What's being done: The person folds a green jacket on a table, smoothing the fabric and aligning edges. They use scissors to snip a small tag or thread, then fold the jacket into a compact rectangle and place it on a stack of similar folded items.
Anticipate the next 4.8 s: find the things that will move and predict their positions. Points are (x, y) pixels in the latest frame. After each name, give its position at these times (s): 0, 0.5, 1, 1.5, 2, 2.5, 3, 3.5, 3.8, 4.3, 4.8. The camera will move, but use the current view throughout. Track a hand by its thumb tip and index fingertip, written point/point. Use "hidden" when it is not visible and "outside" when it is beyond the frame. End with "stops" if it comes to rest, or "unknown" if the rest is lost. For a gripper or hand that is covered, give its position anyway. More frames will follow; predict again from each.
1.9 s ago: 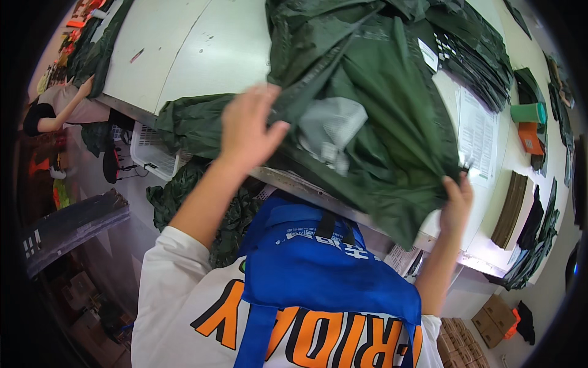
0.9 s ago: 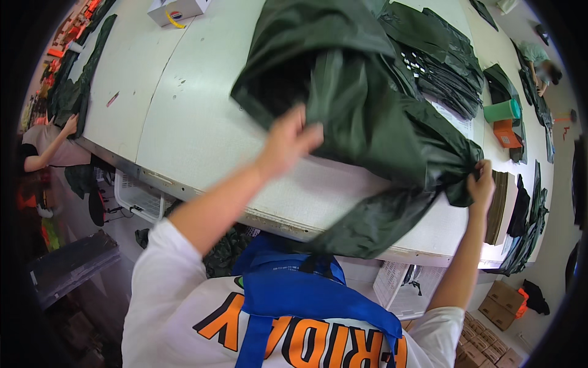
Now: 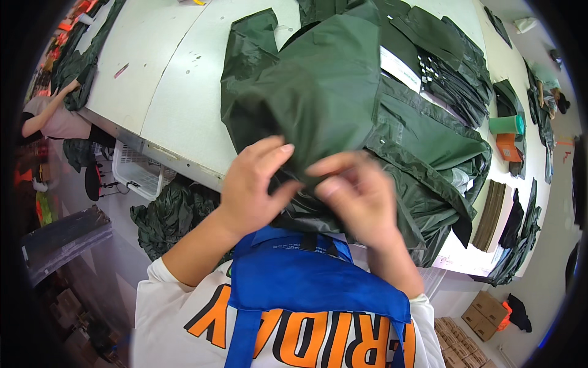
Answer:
dark green jacket: (354, 133) (307, 139) (307, 149) (290, 152) (287, 157) (292, 167) (298, 172) (309, 160) (315, 161) (318, 156) (316, 164)
small metal thread snips: hidden (367, 158) (386, 159) (395, 159) (385, 209) (385, 209) (368, 195) (308, 265) (337, 238) (383, 190) (418, 147)
left hand: (281, 170)/(277, 155) (168, 185)/(145, 180) (279, 166)/(261, 141) (225, 136)/(236, 131) (278, 156)/(275, 131) (301, 159)/(315, 157) (293, 198)/(302, 180) (267, 223)/(274, 215) (271, 165)/(271, 153) (347, 200)/(357, 193) (335, 246)/(347, 242)
right hand: (339, 177)/(338, 164) (349, 164)/(361, 149) (370, 167)/(373, 165) (379, 167)/(381, 164) (362, 209)/(368, 204) (372, 213)/(364, 203) (341, 224)/(348, 193) (311, 261)/(319, 257) (418, 176)/(432, 159) (411, 145)/(410, 154) (405, 148)/(410, 157)

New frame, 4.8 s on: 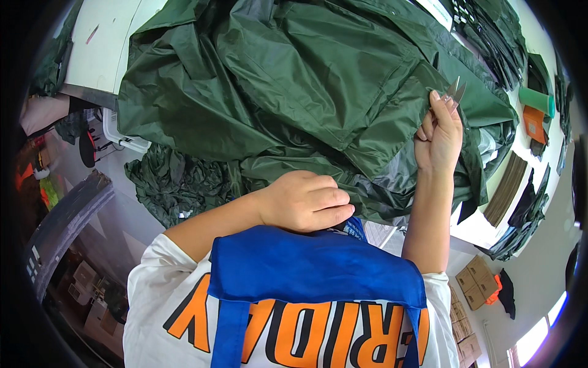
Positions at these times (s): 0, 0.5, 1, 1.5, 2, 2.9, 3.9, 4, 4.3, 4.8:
dark green jacket: (312, 101) (312, 96) (321, 118) (325, 89) (324, 95) (339, 73) (330, 75) (333, 75) (347, 85) (377, 92)
small metal thread snips: (453, 96) (455, 81) (398, 148) (407, 141) hidden hidden (449, 65) (463, 69) (478, 102) (447, 95)
left hand: (334, 212)/(350, 210) (355, 164)/(351, 135) (376, 103)/(363, 101) (358, 130)/(352, 112) outside outside (386, 138)/(385, 121) (394, 139)/(393, 124) (392, 204)/(395, 201) (398, 151)/(411, 136)
right hand: (435, 93)/(441, 107) (440, 80)/(446, 91) (394, 156)/(408, 133) (410, 145)/(424, 126) (465, 64)/(468, 50) (531, 91)/(537, 87) (441, 73)/(444, 80) (448, 73)/(445, 79) (463, 94)/(465, 95) (433, 99)/(425, 81)

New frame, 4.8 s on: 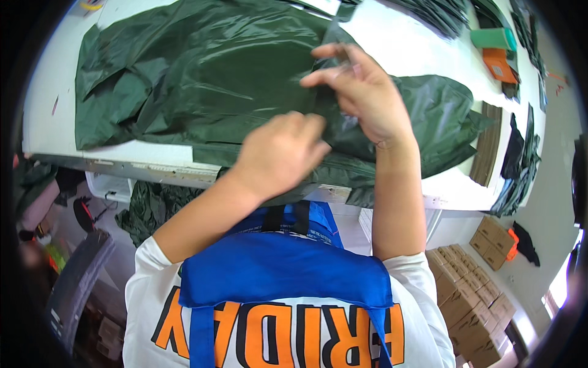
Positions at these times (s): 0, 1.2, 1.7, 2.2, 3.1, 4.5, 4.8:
dark green jacket: (266, 92) (238, 156) (234, 187) (253, 115) (256, 107) (321, 154) (306, 152)
left hand: (319, 143)/(327, 123) (214, 186)/(220, 180) (195, 260)/(199, 258) (174, 54)/(187, 42) (184, 94)/(174, 61) (296, 232)/(296, 217) (340, 228)/(367, 224)
right hand: (331, 74)/(320, 58) (351, 37)/(353, 37) (363, 132)/(370, 123) (455, 50)/(452, 42) (451, 128)/(443, 130) (517, 172)/(518, 164) unknown

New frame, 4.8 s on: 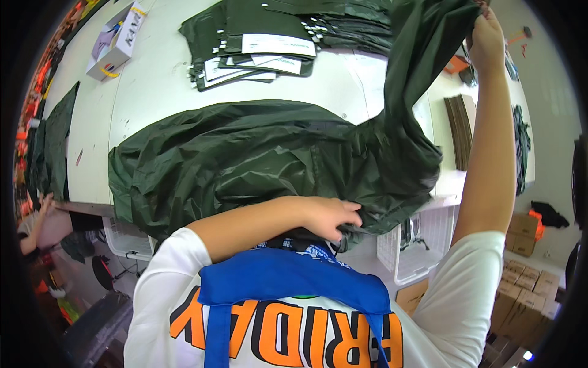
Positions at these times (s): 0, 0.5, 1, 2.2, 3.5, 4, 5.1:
dark green jacket: (294, 161) (227, 170) (213, 169) (216, 172) (201, 178) (184, 162) (114, 171)
small metal thread snips: hidden hidden (317, 111) (318, 148) hidden hidden (103, 114)
left hand: (339, 231)/(361, 223) (217, 111)/(215, 95) (236, 140)/(224, 104) (251, 152)/(252, 162) (164, 229)/(161, 226) (119, 180)/(131, 170) (103, 182)/(98, 179)
right hand: outside (319, 176)/(302, 170) (285, 129)/(304, 99) (305, 164)/(294, 154) (249, 123)/(249, 113) (331, 86)/(325, 72) (107, 122)/(99, 123)

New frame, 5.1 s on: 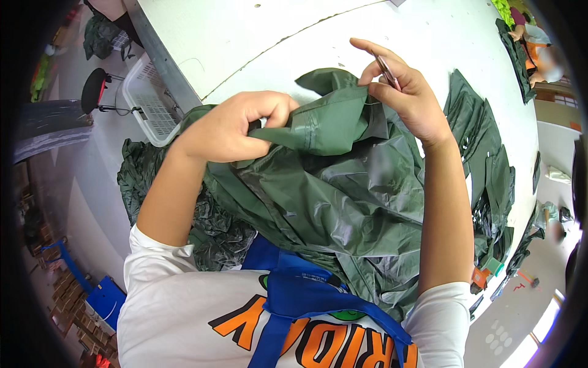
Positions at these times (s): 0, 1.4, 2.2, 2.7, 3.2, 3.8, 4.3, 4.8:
dark green jacket: (326, 184) (370, 224) (334, 189) (324, 193) (337, 198) (370, 222) (361, 225) (353, 226)
small metal thread snips: (387, 73) (439, 159) (431, 124) (388, 175) (428, 187) (493, 159) (455, 215) (387, 261)
left hand: (270, 148)/(266, 132) (402, 145)/(413, 138) (276, 32)/outside (305, 205)/(315, 185) (370, 279)/(386, 256) (341, 211)/(339, 191) (272, 42)/(299, 40) (346, 251)/(338, 234)
right hand: (374, 87)/(357, 56) (427, 170)/(444, 157) (417, 130)/(413, 109) (368, 182)/(372, 161) (418, 199)/(411, 202) (485, 154)/(483, 167) (441, 215)/(441, 200) (377, 263)/(373, 255)

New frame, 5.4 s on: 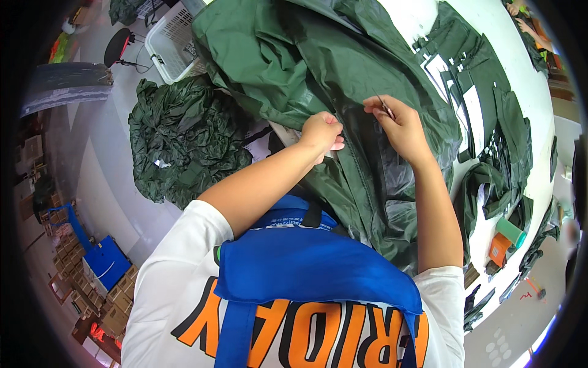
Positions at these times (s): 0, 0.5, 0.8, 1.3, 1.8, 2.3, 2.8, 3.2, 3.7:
dark green jacket: (345, 115) (346, 115) (340, 119) (339, 121) (393, 105) (352, 91) (325, 87) (318, 100) (317, 106)
small metal thread snips: (386, 108) (379, 98) (355, 121) (422, 95) (379, 94) (333, 96) (378, 86) (352, 118) (348, 129)
left hand: (344, 125)/(339, 126) (352, 118)/(347, 118) (348, 134)/(348, 120) (283, 117)/(278, 120) (309, 37)/(265, 21) (311, 71)/(289, 38) (278, 79)/(262, 62) (270, 109)/(264, 99) (266, 123)/(265, 123)
right hand: (377, 113)/(368, 103) (373, 108)/(360, 96) (365, 129)/(341, 111) (415, 105)/(411, 104) (544, 122)/(539, 112) (323, 105)/(331, 97) (359, 96)/(361, 99) (341, 120)/(345, 116) (339, 134)/(339, 125)

